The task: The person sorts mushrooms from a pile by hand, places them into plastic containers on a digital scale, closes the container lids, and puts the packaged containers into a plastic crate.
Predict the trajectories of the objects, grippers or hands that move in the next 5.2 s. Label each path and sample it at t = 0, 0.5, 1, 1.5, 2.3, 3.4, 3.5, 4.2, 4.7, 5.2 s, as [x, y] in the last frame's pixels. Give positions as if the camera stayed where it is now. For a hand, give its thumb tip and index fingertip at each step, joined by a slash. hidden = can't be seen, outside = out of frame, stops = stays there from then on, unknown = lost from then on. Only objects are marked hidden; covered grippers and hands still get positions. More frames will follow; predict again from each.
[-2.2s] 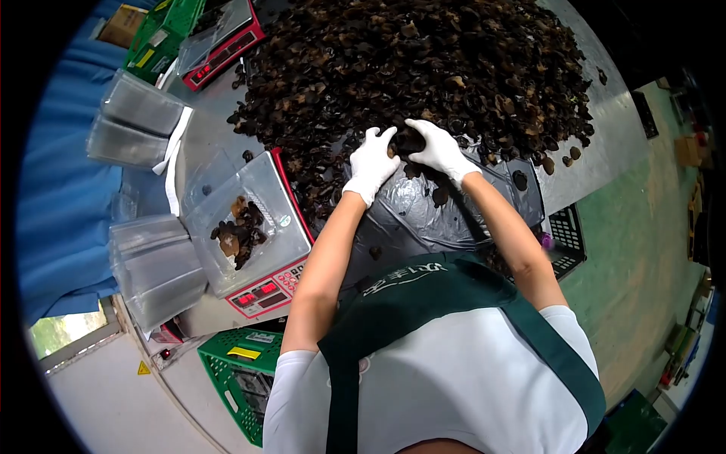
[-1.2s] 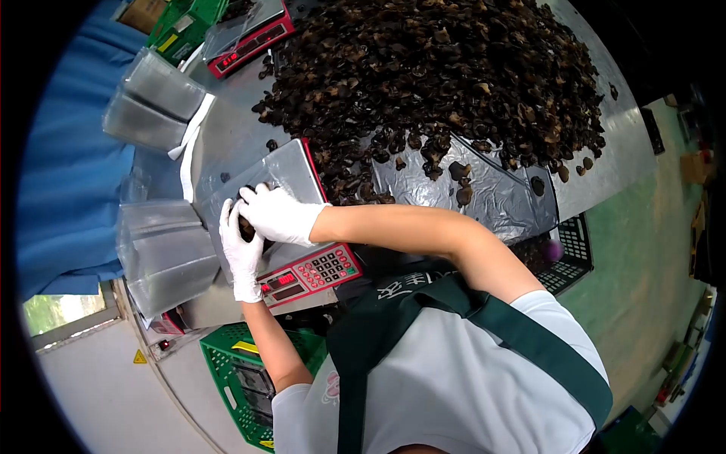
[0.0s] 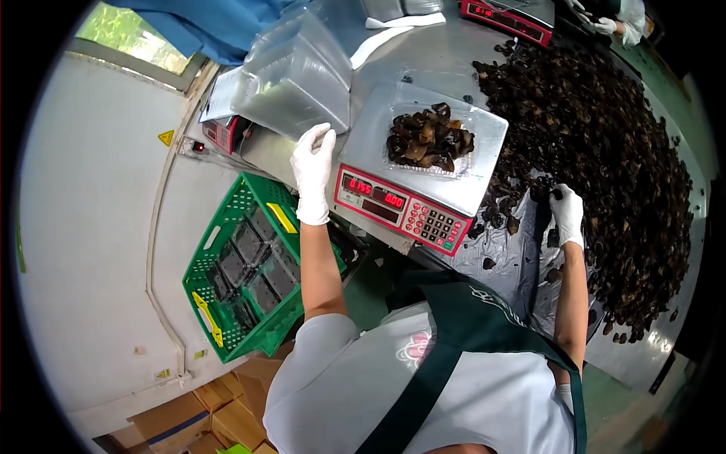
clear plastic clamshell container: [431, 132] [431, 132] [431, 132] [424, 121] [433, 140] [338, 243] [326, 246] [250, 263] [273, 275] [276, 283]
handful of dark mushrooms: [429, 137] [429, 137] [429, 137] [429, 137] [432, 137] [331, 246] [319, 250] [250, 266] [274, 276] [276, 283]
few dark mushroom pieces: [556, 194] [464, 119] [456, 128] [456, 128] hidden hidden hidden hidden hidden hidden
left hand: [331, 134]/[325, 126] [386, 110]/[383, 101] [386, 82]/[380, 73] [382, 58]/[384, 57] [386, 158]/[389, 152] [302, 232]/[277, 220] [291, 236]/[265, 227] [233, 259]/[243, 256] [263, 262]/[261, 264] [266, 266]/[240, 264]
right hand: [552, 193]/[556, 187] [457, 123]/[461, 104] [522, 150]/[536, 134] [533, 180]/[539, 169] [472, 169]/[473, 168] [382, 218]/[372, 217] [369, 220]/[357, 222] [318, 262]/[316, 257] [343, 260]/[344, 255] [361, 265]/[366, 263]

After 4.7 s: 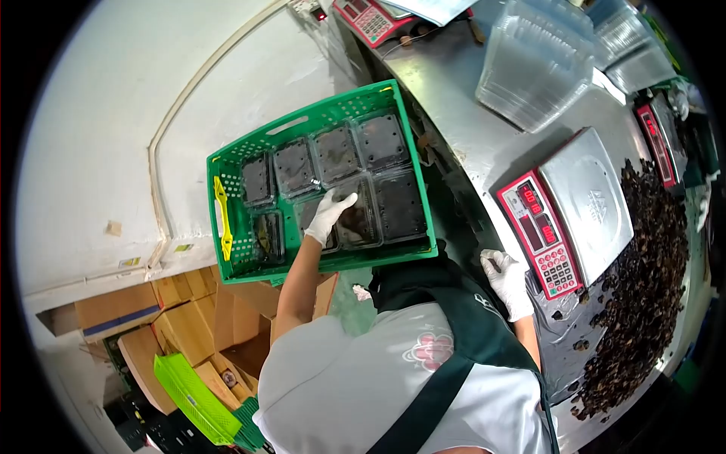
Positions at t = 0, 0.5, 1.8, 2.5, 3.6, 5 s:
clear plastic clamshell container: hidden hidden [554, 39] [582, 190] [578, 184] [578, 184]
left hand: [354, 195]/[338, 190] [355, 201]/[316, 178] [615, 150]/[617, 145] [621, 303]/[636, 293] [613, 346]/[632, 343] [604, 331]/[614, 331]
right hand: [482, 260]/[484, 254] [493, 272]/[494, 271] [563, 341]/[562, 339] [608, 382]/[608, 394] [614, 352]/[616, 360] [598, 401]/[597, 403]

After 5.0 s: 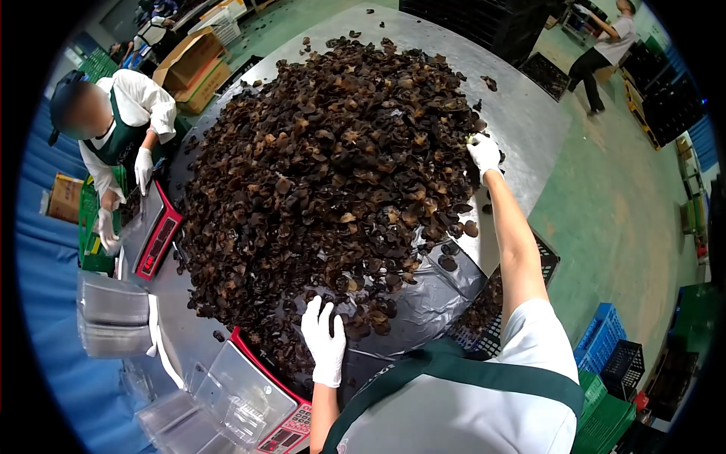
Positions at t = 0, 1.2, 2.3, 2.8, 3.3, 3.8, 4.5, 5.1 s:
small green plant sprig: [471, 141] [409, 161] [255, 217] [256, 215] [254, 217] [267, 208] [469, 129] hidden
left hand: [337, 318]/[329, 305] [349, 344]/[343, 336] [352, 342]/[341, 334] [351, 343]/[341, 336] [350, 344]/[341, 337] [351, 343]/[342, 335] [350, 342]/[343, 337] [363, 322]/[341, 300]
right hand: [467, 144]/[470, 142] [419, 157]/[411, 155] [253, 207]/[254, 209] [254, 207]/[254, 209] [250, 208]/[252, 210] [265, 199]/[265, 202] [475, 126]/[473, 128] [500, 193]/[507, 185]

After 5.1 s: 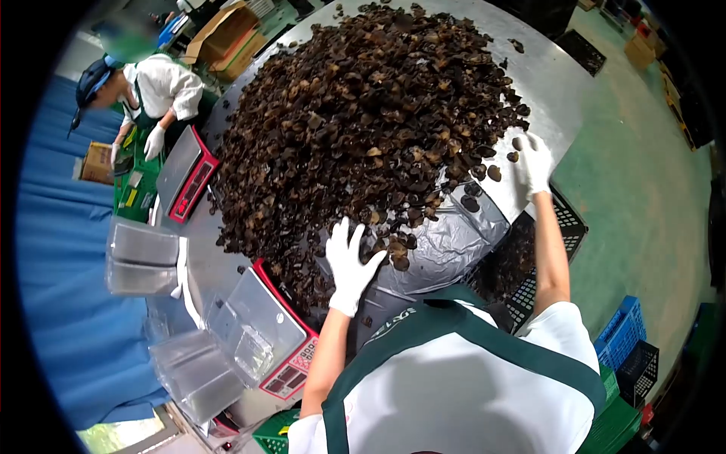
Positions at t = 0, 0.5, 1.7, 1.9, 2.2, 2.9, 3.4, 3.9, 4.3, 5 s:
left hand: [381, 253]/[361, 226] [365, 271]/[363, 264] [389, 250]/[370, 222] [397, 251]/[388, 225] [349, 273]/[342, 249] [359, 272]/[343, 253] [367, 279]/[354, 253] [370, 297]/[352, 275] [379, 317]/[347, 281] [392, 301]/[372, 259]
right hand: [522, 138]/[530, 132] [366, 266]/[367, 253] [498, 192]/[503, 187] [414, 193]/[417, 187] [377, 189]/[377, 178] [373, 179]/[373, 169] [512, 211]/[514, 198] [413, 280]/[403, 258] [430, 290]/[412, 247] [393, 296]/[381, 267]

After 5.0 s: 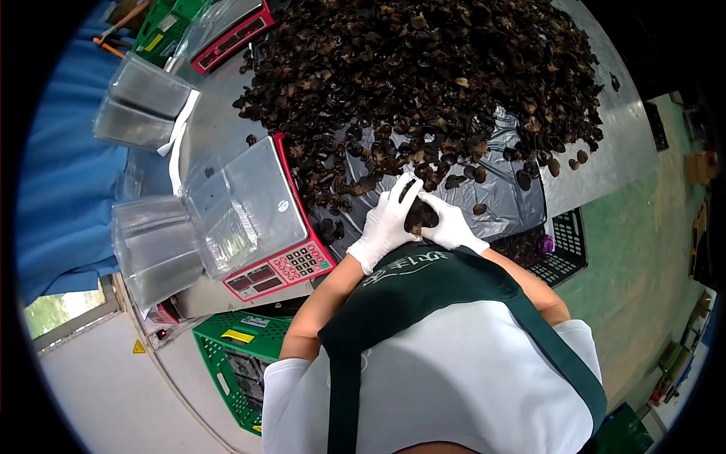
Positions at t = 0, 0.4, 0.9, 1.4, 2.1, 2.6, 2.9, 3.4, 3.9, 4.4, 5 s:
handful of dark mushrooms: [421, 215] [390, 189] [207, 239] [223, 238] [223, 238] [223, 238] [223, 238] [223, 238] [223, 238] [223, 238] hidden
handful of dark mushrooms: hidden hidden hidden hidden [445, 214] [408, 205] [311, 217] [220, 227] [236, 222] [236, 222] hidden
left hand: [417, 236]/[420, 182] [395, 191]/[386, 171] [219, 231]/[199, 225] [263, 221]/[234, 204] [442, 232]/[453, 190] [410, 204]/[410, 199] [301, 199]/[294, 190] [219, 222]/[213, 217] [173, 235]/[173, 225] [188, 256]/[187, 250] [356, 225]/[336, 197]
right hand: [418, 231]/[419, 195] [414, 195]/[421, 155] [434, 153]/[447, 119] [418, 234]/[403, 218] [457, 208]/[454, 177] [438, 169]/[432, 149] [406, 162]/[395, 152] [419, 149]/[418, 139] [431, 150]/[434, 141] [530, 196]/[531, 186] [404, 215]/[397, 198]

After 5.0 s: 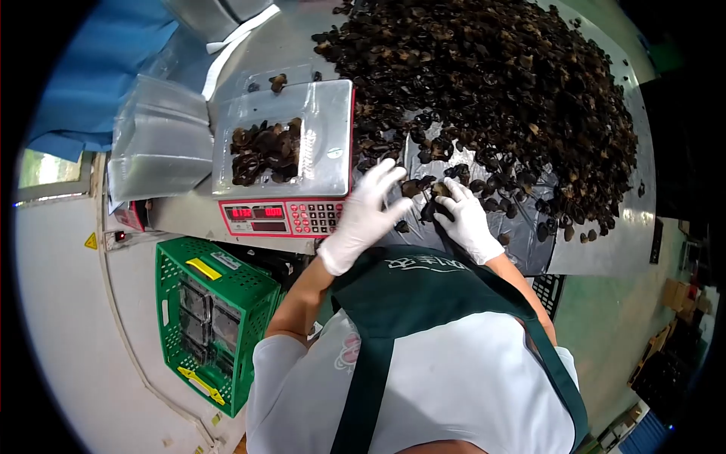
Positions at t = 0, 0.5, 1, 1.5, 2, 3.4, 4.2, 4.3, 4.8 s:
handful of dark mushrooms: [425, 195] [425, 195] [480, 204] [452, 185] [429, 151] [265, 151] stops
single brown mushroom piece: [278, 83] [278, 83] [278, 83] [278, 83] [278, 83] [278, 83] [271, 86] [242, 92] hidden
left hand: [407, 205]/[401, 170] [451, 237]/[466, 189] [466, 216]/[474, 182] [449, 189]/[457, 172] [432, 146]/[435, 141] [168, 180]/[163, 170] [223, 141]/[217, 125] [226, 144]/[220, 125] [232, 153]/[222, 132]
right hand: [439, 216]/[439, 197] [462, 209]/[473, 190] [478, 213]/[493, 195] [451, 193]/[458, 176] [462, 154]/[469, 134] [338, 119]/[339, 105] [269, 88]/[269, 87] [238, 96]/[237, 93] [347, 111]/[357, 93]

